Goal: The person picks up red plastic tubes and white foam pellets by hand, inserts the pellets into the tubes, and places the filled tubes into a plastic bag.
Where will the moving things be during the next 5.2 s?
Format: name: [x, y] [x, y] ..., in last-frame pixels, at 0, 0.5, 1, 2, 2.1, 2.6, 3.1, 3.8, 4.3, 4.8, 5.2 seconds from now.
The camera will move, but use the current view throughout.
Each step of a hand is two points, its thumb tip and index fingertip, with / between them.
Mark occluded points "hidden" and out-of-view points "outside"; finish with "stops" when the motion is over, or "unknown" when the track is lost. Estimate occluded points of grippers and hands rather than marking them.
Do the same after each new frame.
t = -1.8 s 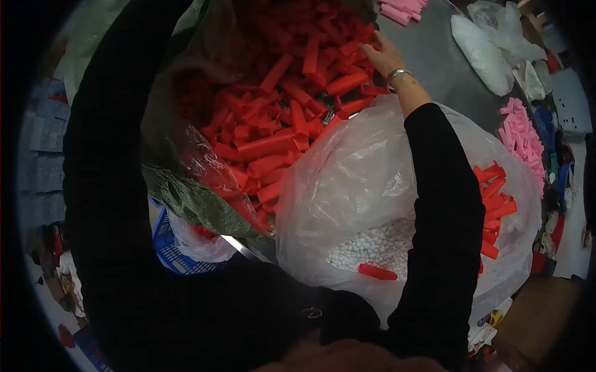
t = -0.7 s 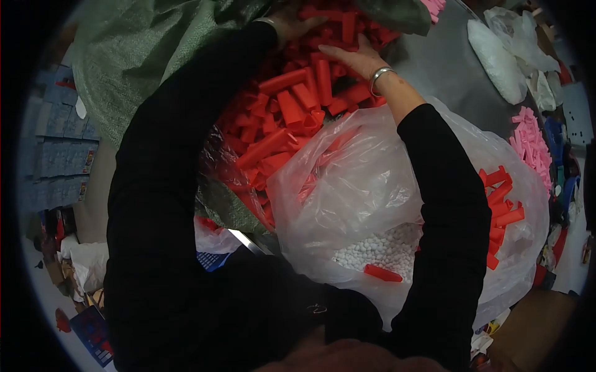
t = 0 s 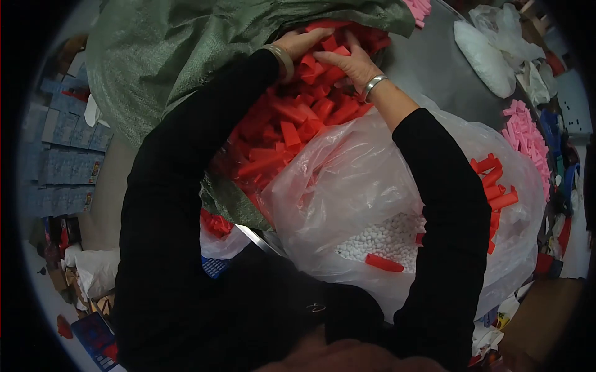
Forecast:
bunch of red plastic tubes: [323, 58] [375, 62] [496, 221] [479, 210] stops
red plastic tube: hidden hidden hidden [419, 321] [419, 321] [407, 286] [374, 320] [395, 282] [377, 301] [348, 327] [344, 340]
left hand: [331, 41]/[327, 36] [343, 51]/[352, 32] [505, 229]/[502, 189] [381, 295]/[400, 271] [355, 305]/[373, 289] [340, 305]/[358, 298] [382, 288]/[394, 273] [348, 259]/[349, 245] [339, 247]/[352, 236] [352, 277]/[372, 269] [354, 284]/[357, 278]
right hand: [314, 57]/[343, 33] [429, 80]/[451, 63] [489, 235]/[509, 212] [436, 298]/[444, 292] [415, 299]/[421, 297] [405, 272]/[410, 271] [395, 287]/[401, 281] [399, 271]/[406, 270] [353, 216]/[350, 219] [377, 282]/[369, 282] [363, 301]/[372, 289]

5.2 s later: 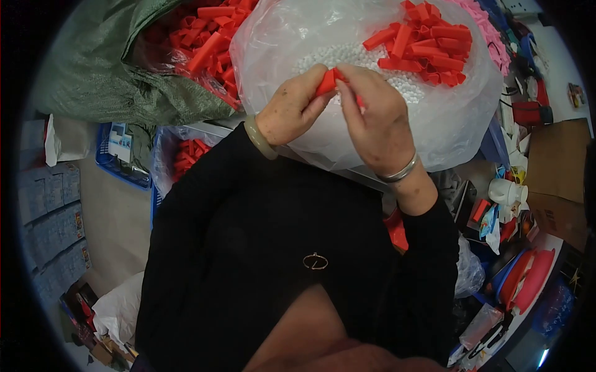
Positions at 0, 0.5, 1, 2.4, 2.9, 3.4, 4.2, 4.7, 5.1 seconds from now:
red plastic tube: [326, 83] [255, 93] [167, 163] hidden hidden hidden hidden hidden hidden
red plastic tube: [359, 100] [359, 100] hidden [322, 74] [353, 76] [349, 67] [325, 88] [222, 123] hidden
left hand: [327, 98]/[325, 87] [256, 103]/[253, 84] [173, 165]/[164, 159] [254, 65]/[254, 50] [348, 88]/[356, 67] [330, 69]/[344, 54] [332, 100]/[332, 90] [228, 132]/[225, 118] [180, 132]/[175, 117]
right hand: [340, 90]/[340, 71] [283, 114]/[277, 74] [326, 90]/[334, 87] [328, 64]/[325, 69] [378, 72]/[368, 68] [379, 72]/[374, 63] [336, 111]/[342, 72] [375, 76]/[368, 60] [412, 41]/[418, 41]

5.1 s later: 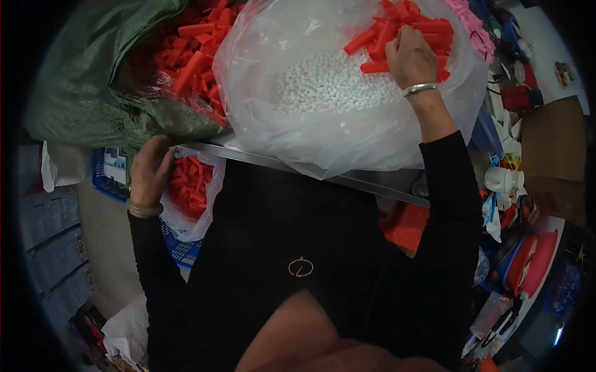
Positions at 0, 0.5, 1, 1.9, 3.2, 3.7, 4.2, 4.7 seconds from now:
red plastic tube: hidden [371, 14] [381, 74] [396, 97] [337, 80] [326, 80] [334, 86] [333, 91]
left hand: [172, 153]/[165, 139] [197, 120]/[196, 108] [332, 126]/[331, 117] [329, 102]/[333, 95] [323, 88]/[331, 74] [312, 83]/[322, 73] [338, 100]/[345, 85] [334, 107]/[338, 89]
right hand: [392, 41]/[398, 40] [366, 30]/[371, 25] [377, 57]/[375, 54] [369, 106]/[364, 99] [359, 75]/[349, 67] [361, 89]/[361, 80] [360, 82]/[351, 74] [354, 104]/[353, 80]

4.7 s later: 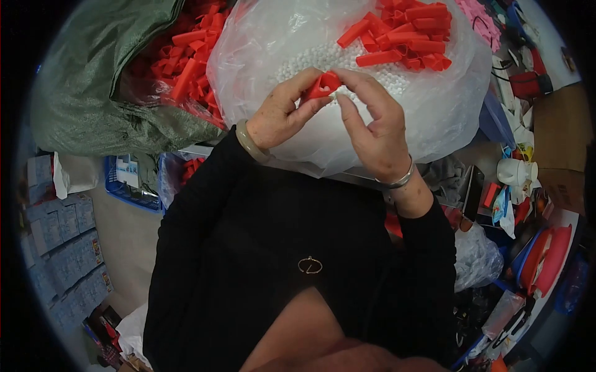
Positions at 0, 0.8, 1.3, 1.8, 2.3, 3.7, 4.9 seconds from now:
red plastic tube: [320, 86] [170, 171] hidden hidden hidden hidden hidden
red plastic tube: hidden hidden hidden [362, 81] [298, 87] [175, 169] hidden
left hand: [324, 102]/[328, 84] [168, 170]/[163, 152] [181, 133]/[180, 117] [207, 124]/[208, 112] [225, 110]/[226, 96] [165, 166]/[158, 149] [228, 100]/[229, 91]
right hand: [341, 98]/[338, 73] [396, 54]/[393, 45] [393, 58]/[395, 51] [326, 82]/[328, 84] [304, 71]/[300, 79] [419, 64]/[420, 64] [293, 81]/[291, 88]

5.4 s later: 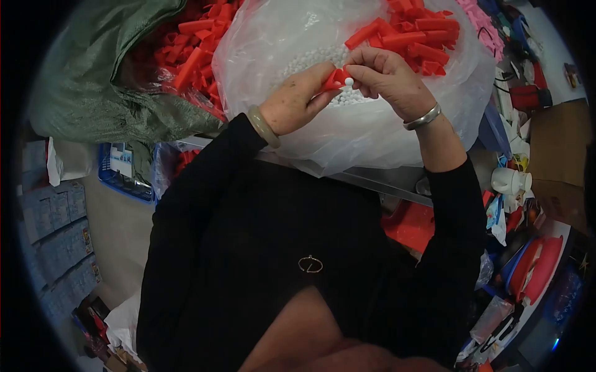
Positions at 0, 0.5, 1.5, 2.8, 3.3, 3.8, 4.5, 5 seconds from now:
red plastic tube: [335, 79] [341, 74] [314, 78] [173, 150] hidden hidden hidden hidden
red plastic tube: hidden hidden hidden hidden hidden hidden [335, 61] [288, 88]
left hand: [335, 95]/[334, 78] [341, 88]/[334, 78] [325, 87]/[325, 82] [173, 159]/[171, 141] [182, 130]/[181, 116] [220, 109]/[224, 97] [232, 104]/[237, 95] [238, 96]/[242, 86]
right hand: [346, 68]/[343, 71] [352, 61]/[353, 59] [338, 71]/[339, 69] [380, 84]/[376, 75] [378, 116]/[376, 114] [433, 62]/[435, 57] [332, 75]/[336, 73] [291, 79]/[291, 86]

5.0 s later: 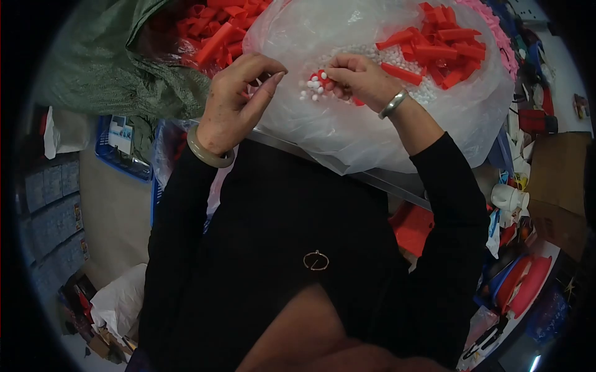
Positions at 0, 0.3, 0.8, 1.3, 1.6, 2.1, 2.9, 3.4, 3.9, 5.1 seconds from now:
red plastic tube: [321, 80] [354, 74] [353, 77] [368, 85] [370, 92] [319, 99] hidden hidden hidden hidden
red plastic tube: [401, 73] [401, 73] [401, 73] [401, 73] [401, 73] [401, 73] hidden hidden [315, 72] [340, 77]
left hand: [278, 80]/[284, 71] [339, 88]/[349, 61] [337, 80]/[349, 69] [366, 104]/[377, 87] [364, 106]/[374, 90] [317, 109]/[318, 96] [224, 118]/[224, 102] [250, 102]/[253, 89] [283, 85]/[286, 76] [316, 84]/[337, 52]
right hand: [326, 72]/[324, 79] [369, 65]/[363, 73] [388, 84]/[384, 88] [394, 87]/[383, 73] [389, 106]/[384, 84] [334, 136]/[337, 91] [352, 62]/[357, 70] [362, 64]/[363, 60] [319, 65]/[318, 75] [349, 73]/[349, 81]

